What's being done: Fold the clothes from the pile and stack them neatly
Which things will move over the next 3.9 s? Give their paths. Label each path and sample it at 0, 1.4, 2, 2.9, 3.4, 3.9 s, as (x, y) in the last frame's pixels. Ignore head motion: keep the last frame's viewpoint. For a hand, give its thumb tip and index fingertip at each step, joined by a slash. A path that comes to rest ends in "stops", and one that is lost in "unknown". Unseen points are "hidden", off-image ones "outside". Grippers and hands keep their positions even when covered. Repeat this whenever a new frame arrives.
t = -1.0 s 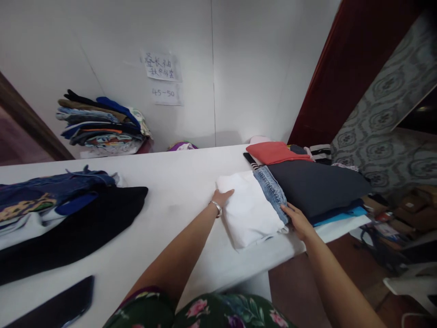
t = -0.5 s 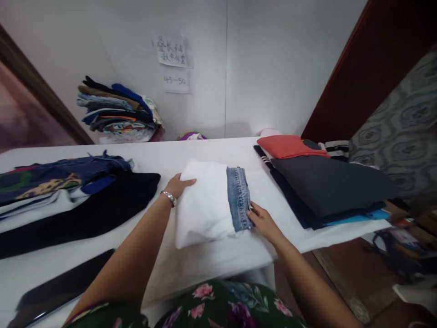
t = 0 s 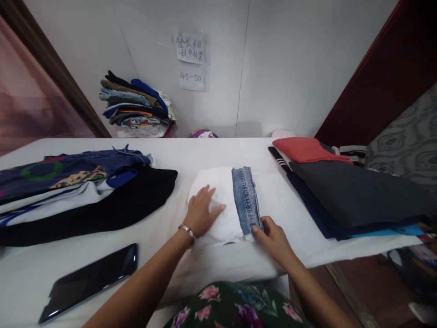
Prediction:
folded white garment with denim trim: (223, 205) (225, 213) (225, 213) (223, 207) stops
left hand: (221, 204)/(214, 189) (225, 180)/(218, 171) (226, 185)/(219, 177) (234, 215)/(231, 195) (220, 208)/(216, 195) (202, 206)/(192, 197)
right hand: (257, 225)/(260, 227) (229, 180)/(235, 174) (229, 180)/(234, 173) (237, 208)/(241, 193) (253, 225)/(256, 208) (251, 205)/(249, 196)

